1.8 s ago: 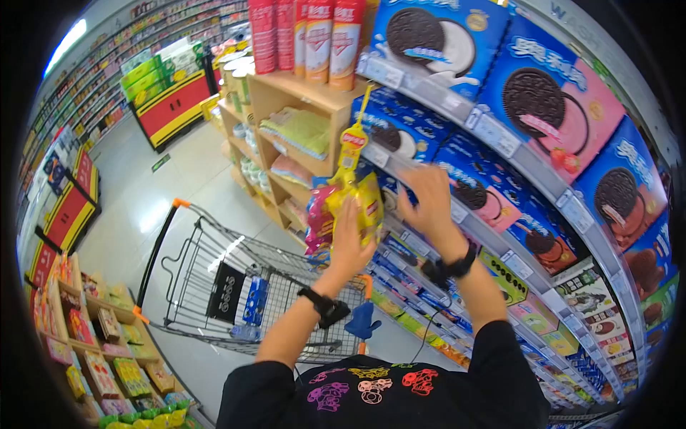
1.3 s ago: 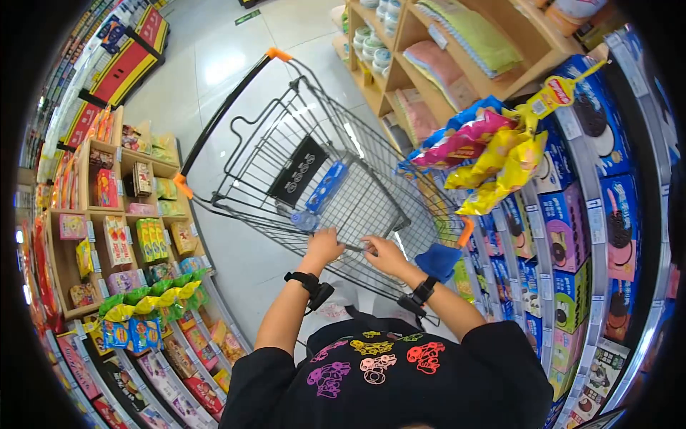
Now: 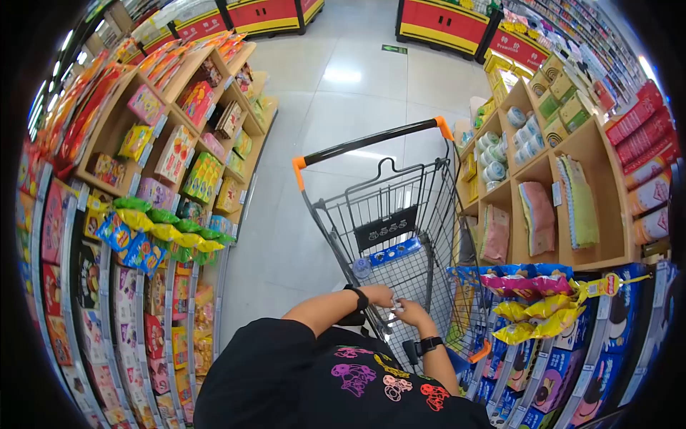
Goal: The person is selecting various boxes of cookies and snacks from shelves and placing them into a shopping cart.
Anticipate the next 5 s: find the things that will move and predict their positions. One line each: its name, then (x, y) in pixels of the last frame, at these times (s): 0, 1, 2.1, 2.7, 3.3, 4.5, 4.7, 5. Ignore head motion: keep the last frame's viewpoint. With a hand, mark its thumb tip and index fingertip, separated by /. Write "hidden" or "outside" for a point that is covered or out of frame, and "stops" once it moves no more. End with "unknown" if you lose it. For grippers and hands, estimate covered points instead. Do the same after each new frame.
blue original Oreo box: (394, 252) (399, 252) (430, 312) (460, 422) outside outside outside (501, 422)
left hand: (390, 306)/(386, 299) (385, 259)/(386, 244) (419, 305)/(433, 296) outside/(482, 414) outside outside outside (522, 411)/(518, 406)
right hand: (394, 313)/(397, 301) (407, 242)/(405, 233) (440, 337)/(451, 321) outside outside outside outside outside

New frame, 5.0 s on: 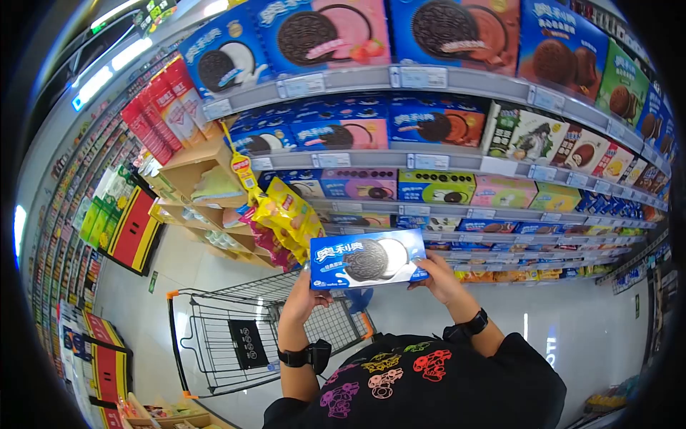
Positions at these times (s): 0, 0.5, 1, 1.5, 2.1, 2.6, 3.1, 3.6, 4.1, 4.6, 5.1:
blue original Oreo box: (368, 260) (288, 205) (291, 127) (286, 124) (264, 123) (261, 121) (261, 122) (257, 120) (256, 117) (261, 115) (265, 115)
left hand: (306, 265)/(321, 260) (252, 228)/(243, 212) (261, 130)/(252, 129) (283, 135)/(244, 127) (297, 132)/(260, 114) (295, 129)/(271, 110) (283, 131)/(263, 107) (273, 127)/(258, 105) (275, 128)/(259, 106) (286, 143)/(256, 125) (287, 142)/(257, 134)
right hand: (419, 260)/(411, 253) (335, 201)/(345, 176) (334, 113)/(340, 110) (319, 118)/(326, 97) (297, 116)/(299, 94) (293, 118)/(292, 93) (292, 119)/(291, 93) (285, 106)/(289, 91) (276, 109)/(278, 101) (284, 105)/(285, 94) (291, 103)/(294, 95)

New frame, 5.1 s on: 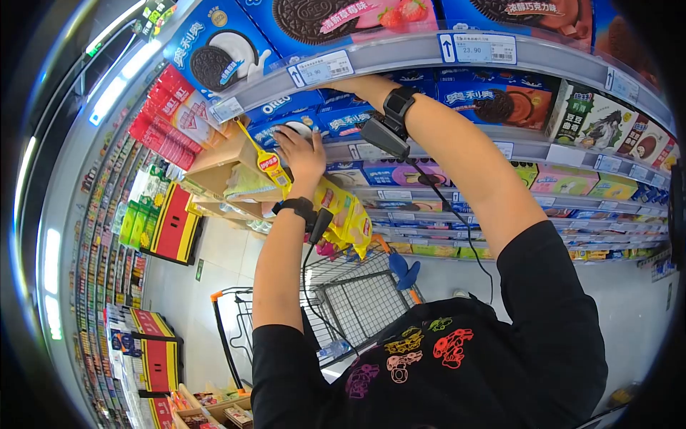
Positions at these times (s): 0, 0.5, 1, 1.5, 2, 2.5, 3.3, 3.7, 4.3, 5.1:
blue original Oreo box: (283, 107) (284, 109) (283, 113) (278, 113) (279, 113) (279, 118) (286, 124) (286, 127) (287, 133) (287, 133)
left hand: (316, 133)/(279, 128) (319, 125)/(284, 116) (270, 121)/(267, 119) (259, 109)/(274, 109) (261, 121)/(274, 121) (276, 126)/(288, 123) (284, 118)/(288, 123) (304, 130)/(282, 116) (437, 102)/(411, 67) (478, 111)/(462, 54)
right hand: (311, 92)/(315, 79) (304, 95)/(304, 84) (306, 102)/(308, 92) (297, 91)/(293, 82) (302, 107)/(302, 79) (310, 118)/(304, 77) (315, 124)/(302, 107) (311, 123)/(305, 108) (459, 91)/(454, 48) (497, 108)/(483, 80)

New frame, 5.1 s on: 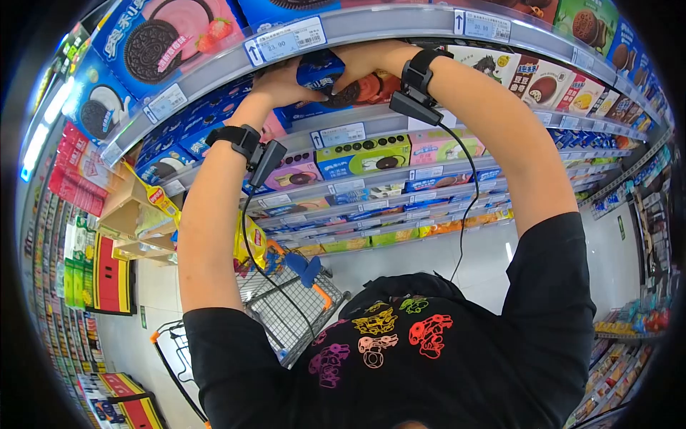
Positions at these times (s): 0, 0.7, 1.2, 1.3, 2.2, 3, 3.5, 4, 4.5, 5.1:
left hand: (319, 101)/(302, 49) (316, 92)/(304, 47) (311, 59)/(295, 40) (308, 55)/(295, 39) (310, 65)/(300, 55) (304, 64)/(295, 52) (307, 63)/(289, 46) (307, 61)/(288, 44) (310, 61)/(288, 47) (274, 212)/(259, 191)
right hand: (340, 92)/(326, 69) (344, 87)/(330, 58) (352, 85)/(326, 48) (351, 86)/(321, 52) (298, 39)/(299, 29) (333, 12)/(337, 10) (345, 10)/(353, 5) (303, 61)/(307, 44) (312, 53)/(316, 35) (310, 198)/(287, 186)

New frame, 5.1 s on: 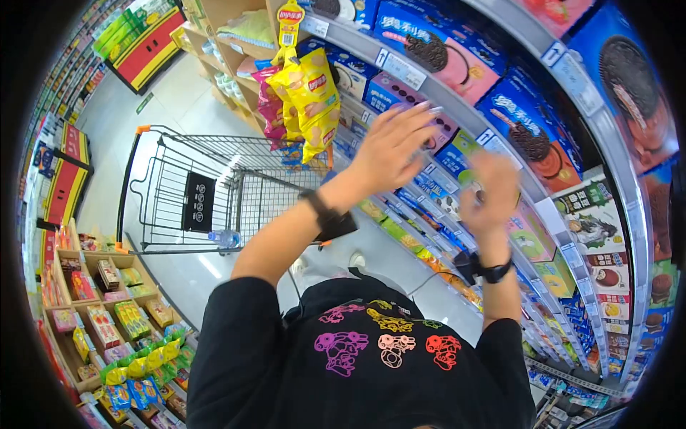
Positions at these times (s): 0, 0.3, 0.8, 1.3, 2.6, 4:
metal shopping cart: (230, 195) (230, 195) (226, 202) (239, 216) (275, 247) (268, 236)
left hand: (418, 153)/(436, 127) (318, 218)/(314, 196) (295, 251)/(294, 249) (287, 271)/(282, 267) (347, 312)/(335, 305) (509, 238)/(509, 211)
right hand: (465, 182)/(472, 158) (336, 215)/(331, 188) (318, 231)/(317, 216) (323, 269)/(322, 251) (373, 331)/(377, 319) (537, 253)/(549, 242)

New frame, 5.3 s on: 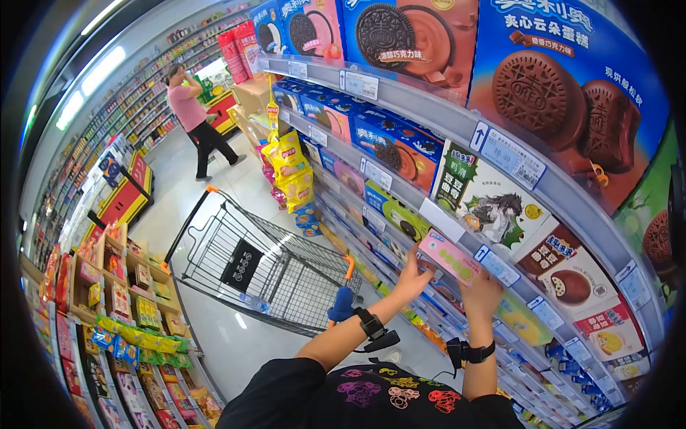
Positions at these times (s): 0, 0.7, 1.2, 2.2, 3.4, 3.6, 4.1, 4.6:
pink and green Oreo box: (450, 261) (362, 300) (255, 324) (271, 268) (268, 262) (266, 266) (252, 261) (239, 282)
left hand: (431, 271)/(418, 243) (349, 313)/(321, 273) (260, 328)/(266, 320) (267, 280)/(273, 284) (264, 270)/(270, 281) (264, 275)/(270, 285) (255, 265)/(260, 273) (306, 286)/(312, 282)
right hand: (463, 276)/(480, 261) (384, 324)/(404, 313) (279, 330)/(286, 327) (280, 275)/(279, 276) (265, 275)/(276, 277) (260, 276)/(271, 277) (262, 276)/(264, 280) (330, 308)/(332, 306)

